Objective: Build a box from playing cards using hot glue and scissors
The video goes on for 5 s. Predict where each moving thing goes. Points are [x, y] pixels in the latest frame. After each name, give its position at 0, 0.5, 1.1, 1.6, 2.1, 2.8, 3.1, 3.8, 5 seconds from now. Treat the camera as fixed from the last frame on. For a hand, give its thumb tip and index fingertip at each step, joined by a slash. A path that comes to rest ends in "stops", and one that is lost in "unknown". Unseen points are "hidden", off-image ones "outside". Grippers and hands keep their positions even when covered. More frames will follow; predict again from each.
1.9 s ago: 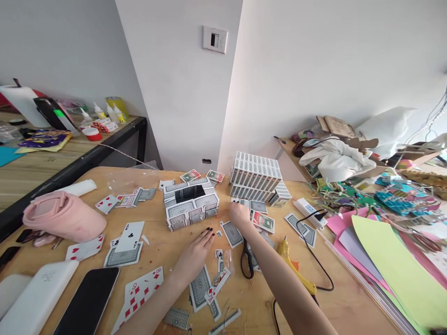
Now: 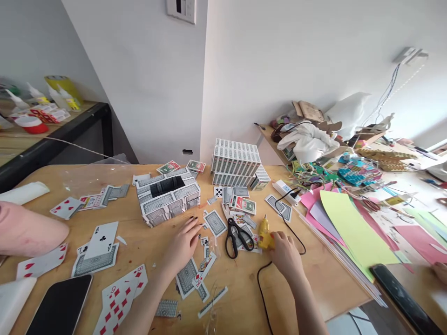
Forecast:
yellow hot glue gun: [265, 237] [288, 217] [275, 219] stops
blue-backed playing card: [215, 223] [215, 223] [215, 223] [215, 223] [215, 223] [214, 226] [217, 227] [217, 225] [230, 211]
left hand: [197, 236]/[204, 227] [197, 235]/[203, 227] [196, 236]/[204, 227] [193, 241]/[200, 236] [207, 223]/[214, 212] [202, 226]/[211, 217] [207, 224]/[208, 225] [205, 223]/[207, 226] [168, 181]/[171, 183]
right hand: [277, 249]/[271, 236] [287, 232]/[278, 220] [275, 227]/[277, 224] [213, 232]/[218, 216] [214, 229]/[210, 223] [218, 227]/[216, 217] [220, 234]/[216, 217] [237, 234]/[233, 237] [234, 214]/[230, 211]

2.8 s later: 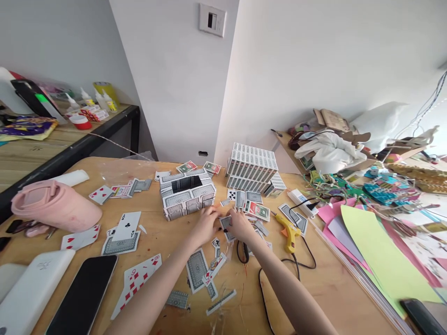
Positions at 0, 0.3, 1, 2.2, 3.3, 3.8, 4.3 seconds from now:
black-handled scissors: [244, 247] [244, 247] [247, 231] [260, 238] stops
blue-backed playing card: [226, 226] [229, 228] [229, 226] [243, 213] [219, 205] [241, 213] [241, 213]
white card strip with red marks: [215, 268] [215, 268] [215, 268] [215, 268] [215, 268] [215, 268] [213, 257]
left hand: [214, 226]/[223, 217] [218, 224]/[220, 226] [217, 223]/[219, 226] [188, 179]/[190, 181] [205, 202]/[201, 216] [208, 263]/[208, 236] [192, 248]/[198, 243]
right hand: [229, 229]/[228, 219] [231, 236]/[227, 218] [248, 237]/[244, 240] [248, 216]/[244, 213] [237, 228]/[237, 210] [239, 228]/[240, 217] [223, 249]/[222, 248]

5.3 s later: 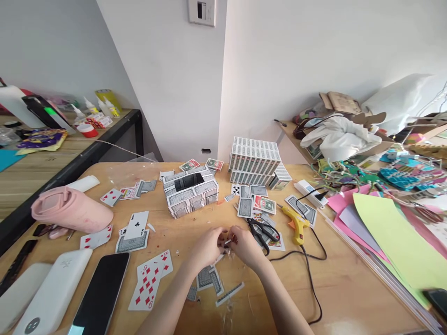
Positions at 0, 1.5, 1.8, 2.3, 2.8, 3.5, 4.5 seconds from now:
white card strip with red marks: [226, 244] [225, 245] [230, 237] [228, 245] [227, 246] [210, 219] hidden
left hand: [220, 248]/[229, 238] [207, 224]/[210, 220] [207, 221]/[209, 225] [223, 219]/[225, 220] [188, 182]/[191, 182] [206, 228]/[209, 219] [148, 216]/[146, 211]
right hand: [234, 244]/[228, 242] [227, 237]/[224, 232] [234, 228]/[229, 231] [234, 220]/[229, 220] [236, 243]/[230, 245] [217, 219]/[212, 221] [227, 228]/[226, 233]

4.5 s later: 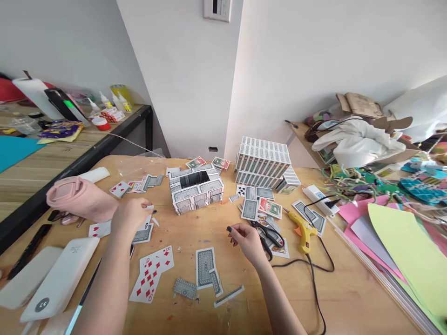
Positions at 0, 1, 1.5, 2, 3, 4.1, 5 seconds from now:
blue-backed playing card: [205, 267] [205, 267] [212, 255] [221, 232] stops
rectangular cut piece of card: [185, 288] [185, 288] [186, 290] [203, 239] [202, 219] hidden hidden
small blue-backed card offcut: [216, 282] [216, 282] [223, 254] [233, 229] stops
left hand: [153, 211]/[151, 206] [193, 180]/[195, 167] [181, 287]/[186, 277] [196, 239]/[200, 240] [198, 222]/[200, 219] [211, 217]/[213, 222] [252, 289]/[261, 274]
right hand: [230, 229]/[229, 234] [219, 249]/[218, 245] [218, 257]/[220, 239] [236, 233]/[232, 226] [234, 287]/[233, 290] [240, 251]/[237, 242] [255, 241]/[250, 241]

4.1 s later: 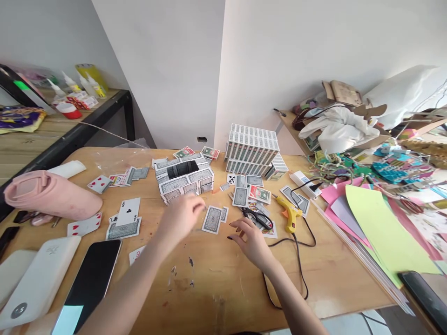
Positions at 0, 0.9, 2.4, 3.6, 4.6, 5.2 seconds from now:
blue-backed playing card: [212, 220] [212, 220] [244, 221] [220, 211] [225, 190] [220, 195]
small blue-backed card offcut: [224, 214] [224, 214] [226, 211] [222, 199] stops
left hand: [201, 205]/[203, 210] [243, 269]/[252, 255] [227, 217]/[226, 205] [219, 212]/[221, 200] [182, 176]/[189, 167] [221, 200]/[219, 186]
right hand: [231, 235]/[228, 228] [246, 225]/[241, 226] [250, 213]/[249, 209] [221, 214]/[220, 211] [231, 185]/[228, 183] [217, 200]/[215, 200]

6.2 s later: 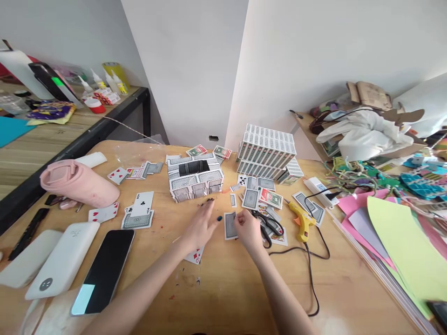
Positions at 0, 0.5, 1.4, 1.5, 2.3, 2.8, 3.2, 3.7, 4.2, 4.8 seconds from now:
blue-backed playing card: [231, 225] [229, 220] [226, 212] [224, 213] [206, 166] [240, 212] [237, 235] [226, 239] [225, 217] [224, 225]
pair of red diamond playing cards: [193, 252] [193, 252] [193, 252] [193, 252] [193, 252] [193, 252] [193, 252] [196, 242] [226, 211] [221, 225]
left hand: [220, 219]/[216, 202] [226, 187]/[230, 172] [214, 226]/[216, 203] [218, 230]/[221, 205] [182, 176]/[193, 162] [194, 178]/[197, 170] [188, 156]/[193, 155] [190, 247]/[184, 228] [219, 223]/[221, 216] [141, 204]/[136, 207]
right hand: [236, 220]/[235, 221] [221, 183]/[223, 184] [230, 206]/[229, 207] [227, 208]/[226, 210] [213, 160]/[213, 161] [245, 203]/[247, 206] [241, 226]/[243, 229] [231, 231]/[232, 235] [226, 219]/[225, 213] [230, 227]/[230, 220]

